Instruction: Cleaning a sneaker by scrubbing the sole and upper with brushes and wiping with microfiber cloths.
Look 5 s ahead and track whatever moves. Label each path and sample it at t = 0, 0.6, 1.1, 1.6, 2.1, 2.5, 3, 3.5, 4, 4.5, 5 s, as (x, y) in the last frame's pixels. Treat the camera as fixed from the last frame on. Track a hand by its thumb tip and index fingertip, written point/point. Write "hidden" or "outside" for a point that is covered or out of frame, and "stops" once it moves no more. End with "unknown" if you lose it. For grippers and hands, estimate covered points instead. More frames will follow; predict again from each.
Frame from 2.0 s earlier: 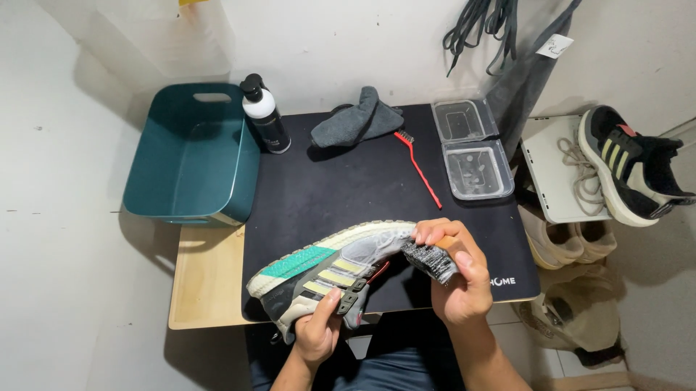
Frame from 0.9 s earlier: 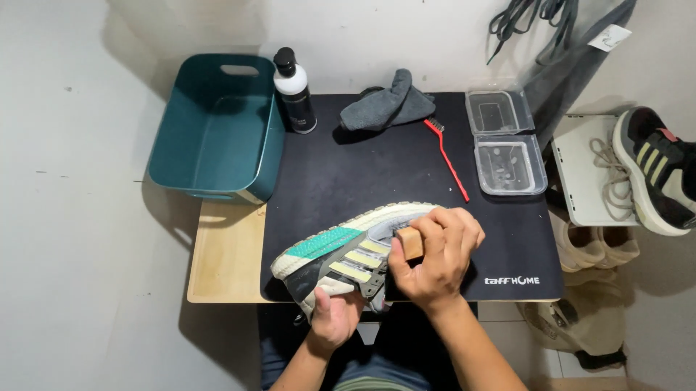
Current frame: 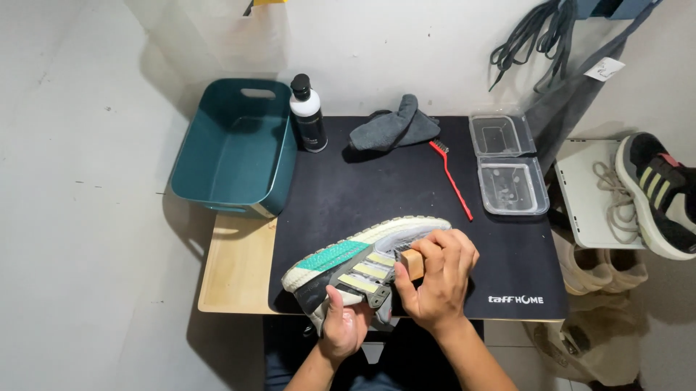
wooden block brush: (420, 261) (400, 297) (401, 295) (401, 294) (400, 295) (400, 295) (399, 294) (398, 295) (410, 272) (394, 287) (385, 303)
left hand: (328, 285)/(377, 258) (330, 281)/(377, 255) (336, 280)/(379, 258) (356, 281)/(379, 259) (359, 281)/(379, 257) (368, 284)/(380, 262) (370, 285)/(379, 266) (370, 285)/(381, 266) (365, 281)/(376, 262) (350, 277)/(380, 262) (349, 273)/(384, 259)
right hand: (399, 266)/(416, 246) (380, 305)/(391, 281) (380, 302)/(392, 279) (380, 301)/(392, 278) (377, 302)/(390, 279) (378, 300)/(391, 279) (377, 300)/(389, 278) (378, 300)/(390, 278) (384, 284)/(398, 262) (379, 301)/(388, 275) (371, 309)/(379, 287)

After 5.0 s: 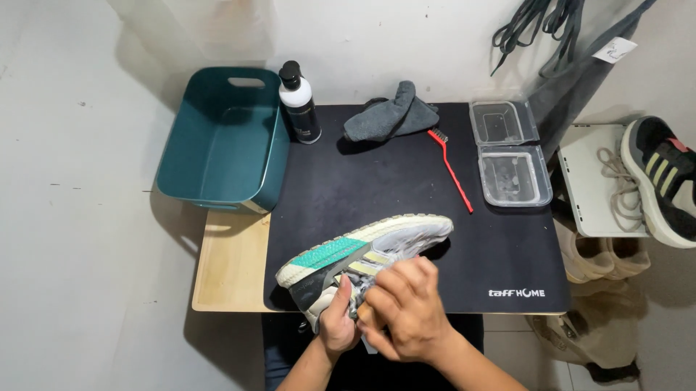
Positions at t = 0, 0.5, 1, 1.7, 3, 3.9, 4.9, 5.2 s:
wooden block brush: (381, 307) (381, 317) (417, 277) stops
left hand: (344, 274)/(380, 258) (344, 274)/(377, 258) (354, 306)/(367, 273) (343, 289)/(371, 274) (372, 315)/(368, 293) (344, 281)/(349, 256) (353, 272)/(345, 251) (352, 266)/(339, 246)
right hand: (367, 313)/(374, 290) (366, 322)/(372, 303) (397, 284)/(410, 264) (399, 281)/(412, 262) stops

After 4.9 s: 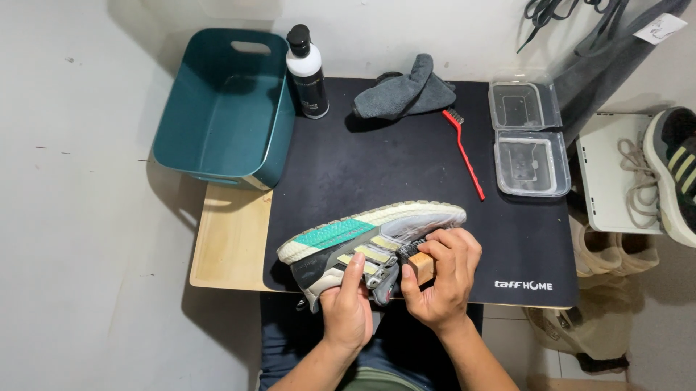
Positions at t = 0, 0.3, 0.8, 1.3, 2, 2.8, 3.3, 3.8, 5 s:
wooden block brush: (428, 263) (428, 263) (428, 264) (430, 266) (429, 267) (387, 290) (391, 282) (435, 243) (411, 282)
right hand: (408, 265)/(422, 249) (406, 265)/(422, 249) (406, 265)/(422, 249) (408, 269)/(423, 252) (404, 272)/(418, 253) (385, 278)/(400, 257) (379, 283)/(393, 260) (410, 252)/(424, 236) (399, 282)/(405, 262)

